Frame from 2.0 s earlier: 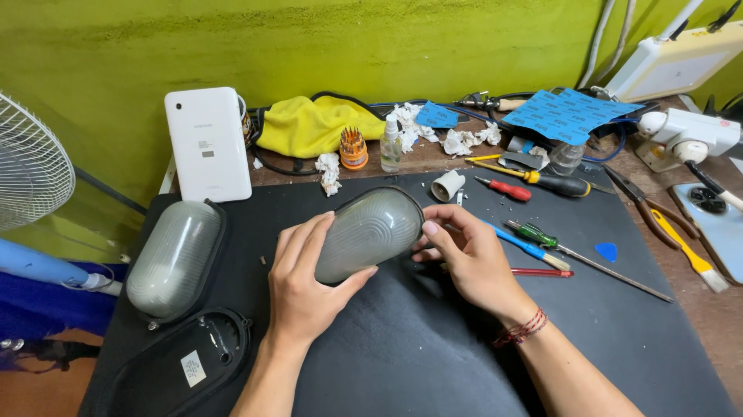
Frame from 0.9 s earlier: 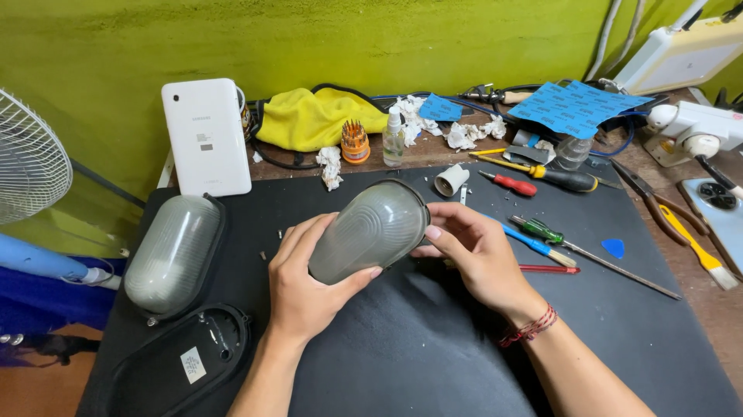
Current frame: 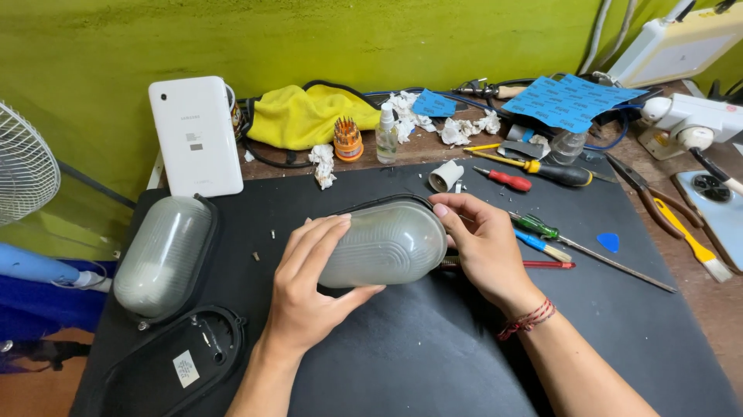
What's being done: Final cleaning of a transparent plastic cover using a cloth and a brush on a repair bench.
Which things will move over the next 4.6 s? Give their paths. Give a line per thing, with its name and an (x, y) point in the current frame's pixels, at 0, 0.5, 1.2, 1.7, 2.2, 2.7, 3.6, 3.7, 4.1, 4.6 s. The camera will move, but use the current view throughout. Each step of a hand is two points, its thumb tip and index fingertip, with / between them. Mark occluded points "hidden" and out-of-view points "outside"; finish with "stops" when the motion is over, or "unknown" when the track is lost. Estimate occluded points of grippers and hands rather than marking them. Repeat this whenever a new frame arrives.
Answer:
transparent ribbed oval cover: (381, 244) (312, 207) (204, 209) (210, 228) (150, 236) (157, 233) (163, 231) (164, 230) (173, 228) (302, 234)
black oval gasket ring: (385, 231) (375, 239) (356, 225) (300, 206) (272, 207) (280, 221) (263, 242) (267, 242) (262, 224) (268, 215)
left hand: (383, 280)/(348, 225) (327, 249)/(281, 207) (209, 238)/(212, 203) (180, 264)/(225, 210) (126, 279)/(171, 224) (132, 275)/(173, 222) (143, 271)/(180, 221) (142, 270)/(180, 222) (151, 266)/(187, 220) (264, 238)/(313, 219)
right hand: (438, 208)/(428, 202) (435, 218)/(428, 207) (429, 217)/(420, 206) (375, 188)/(366, 178) (327, 188)/(326, 177) (337, 199)/(333, 193) (283, 268)/(285, 227) (290, 276)/(281, 248) (294, 228)/(291, 220) (409, 239)/(411, 226)

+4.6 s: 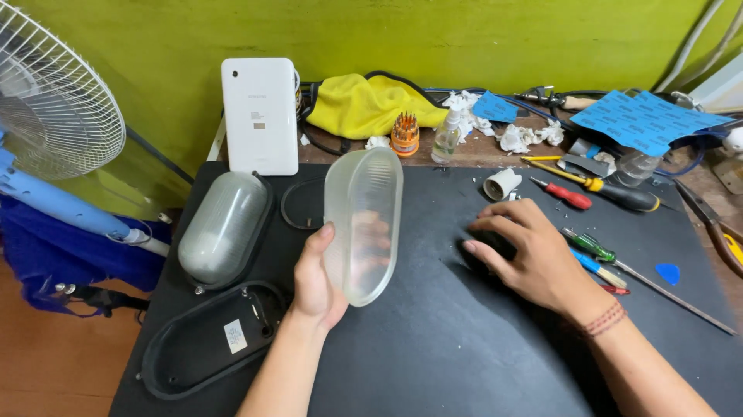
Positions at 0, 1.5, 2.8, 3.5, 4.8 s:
transparent ribbed oval cover: (363, 225) (435, 260) (433, 261) (423, 244) (421, 249)
small clear spray bottle: (447, 137) (447, 137) (486, 126) (528, 249) (513, 241)
red toothbrush: (615, 288) (519, 245) (520, 262) stops
left hand: (329, 224)/(373, 211) (432, 290)/(418, 229) (436, 291)/(415, 230) (411, 244)/(406, 221) (393, 219)/(421, 241)
right hand: (469, 243)/(471, 230) (497, 248)/(501, 232) (487, 109)/(494, 110) (518, 244)/(515, 221) (511, 237)/(505, 210)

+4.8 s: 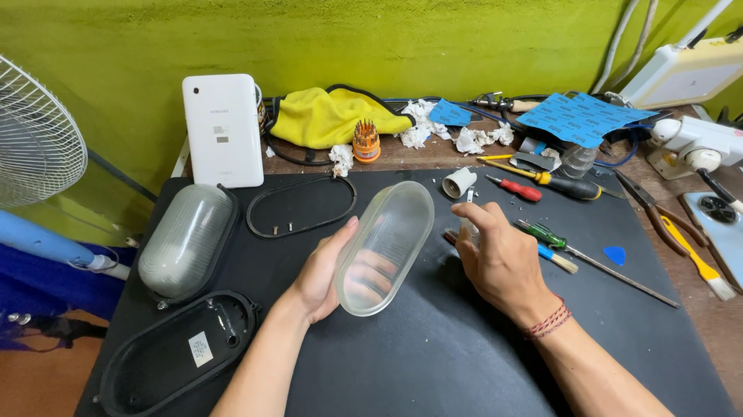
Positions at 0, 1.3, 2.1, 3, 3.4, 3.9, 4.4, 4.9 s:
small clear spray bottle: (471, 234) (502, 221) (491, 228) hidden hidden (473, 246) (503, 228) (514, 218)
left hand: (356, 220)/(386, 241) (356, 220)/(386, 238) (354, 217)/(382, 235) (350, 213)/(372, 233) (354, 214)/(374, 235) stops
right hand: (470, 231)/(459, 204) (499, 210)/(500, 184) (488, 223)/(480, 194) (439, 265)/(412, 253) (443, 255)/(424, 237) (470, 233)/(458, 215) (496, 218)/(496, 200) (508, 210)/(510, 185)

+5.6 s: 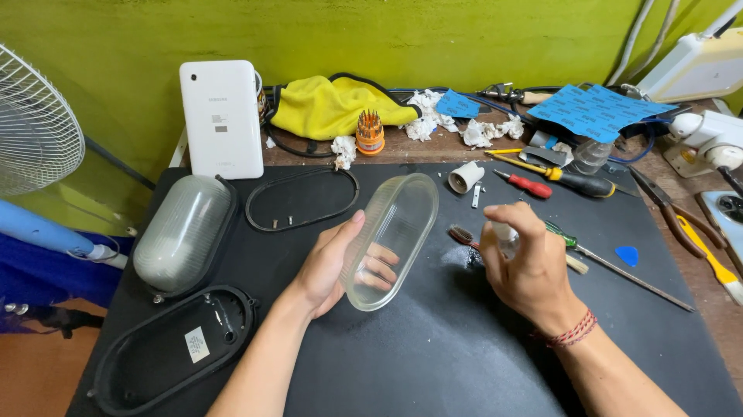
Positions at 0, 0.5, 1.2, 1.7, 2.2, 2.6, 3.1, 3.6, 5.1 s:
transparent ribbed oval cover: (390, 241) (392, 243) (394, 266) (395, 269) (411, 236) (411, 242) stops
small clear spray bottle: (505, 239) (522, 217) (444, 118) (438, 130) stops
red toothbrush: (471, 243) (471, 243) (471, 243) (471, 243) (480, 245) (486, 247) (492, 248) (516, 219) (450, 261)
left hand: (362, 212)/(381, 235) (363, 213)/(382, 237) (361, 218)/(401, 246) (350, 214)/(391, 230) (346, 273)/(373, 192) (384, 274)/(376, 214) (390, 291)/(376, 204) (386, 288)/(379, 210) (385, 285)/(381, 211)
right hand: (492, 225)/(490, 207) (503, 224)/(527, 178) (440, 125)/(448, 96) (456, 128)/(469, 101) (469, 194)/(440, 206) (471, 209)/(446, 201) (499, 272)/(516, 277) (527, 234)/(524, 236) (470, 273)/(459, 274)

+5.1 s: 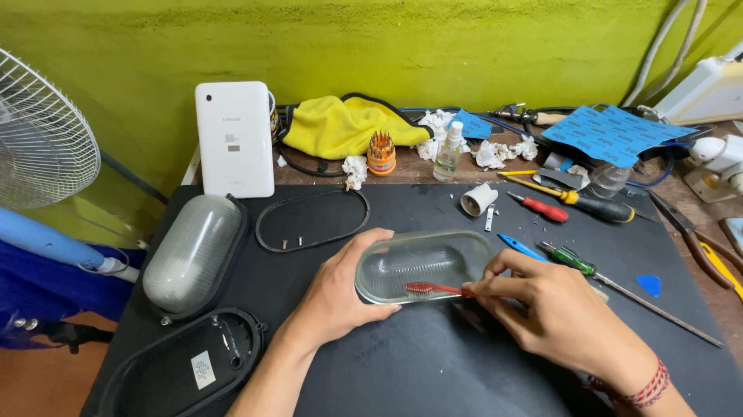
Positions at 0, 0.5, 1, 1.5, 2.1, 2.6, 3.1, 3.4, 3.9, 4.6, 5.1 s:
red toothbrush: (462, 292) (422, 290) (427, 294) (436, 252) (412, 286) (442, 248) (477, 240) (469, 242) (525, 236) (414, 263) (425, 267)
right hand: (482, 302)/(470, 302) (439, 300)/(425, 278) (445, 297)/(427, 284) (447, 269)/(443, 251) (430, 294)/(418, 276) (456, 260)/(449, 244) (493, 254)/(487, 239) (488, 255)/(475, 234) (542, 245)/(535, 240) (430, 276)/(414, 253) (439, 274)/(427, 256)

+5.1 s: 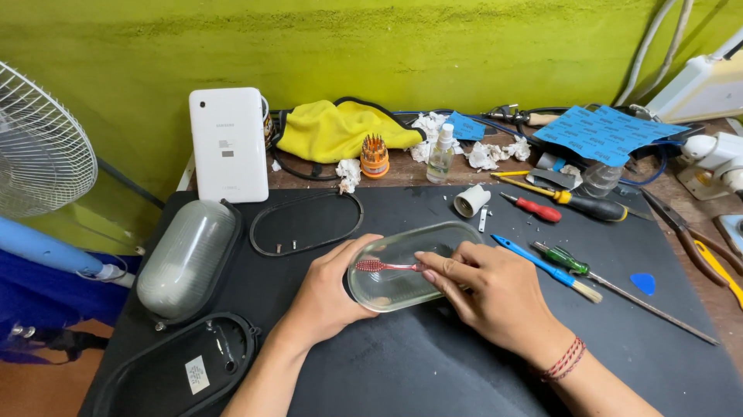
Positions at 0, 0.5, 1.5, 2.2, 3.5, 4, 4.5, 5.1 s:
transparent ribbed oval cover: (416, 265) (415, 264) (415, 264) (399, 263) stops
red toothbrush: (414, 268) (415, 251) (499, 226) (484, 250) (444, 284) (444, 278) (469, 255) (442, 282)
left hand: (392, 306)/(384, 240) (392, 306)/(384, 242) (388, 307)/(380, 239) (377, 308)/(374, 232) (389, 293)/(371, 241) (391, 290)/(378, 231) (385, 293)/(378, 235) (384, 293)/(379, 237)
right hand: (430, 275)/(418, 256) (455, 268)/(420, 249) (517, 240)/(498, 220) (497, 261)/(510, 249) (452, 292)/(461, 291) (456, 290)/(436, 273) (480, 262)/(478, 261) (453, 294)/(460, 294)

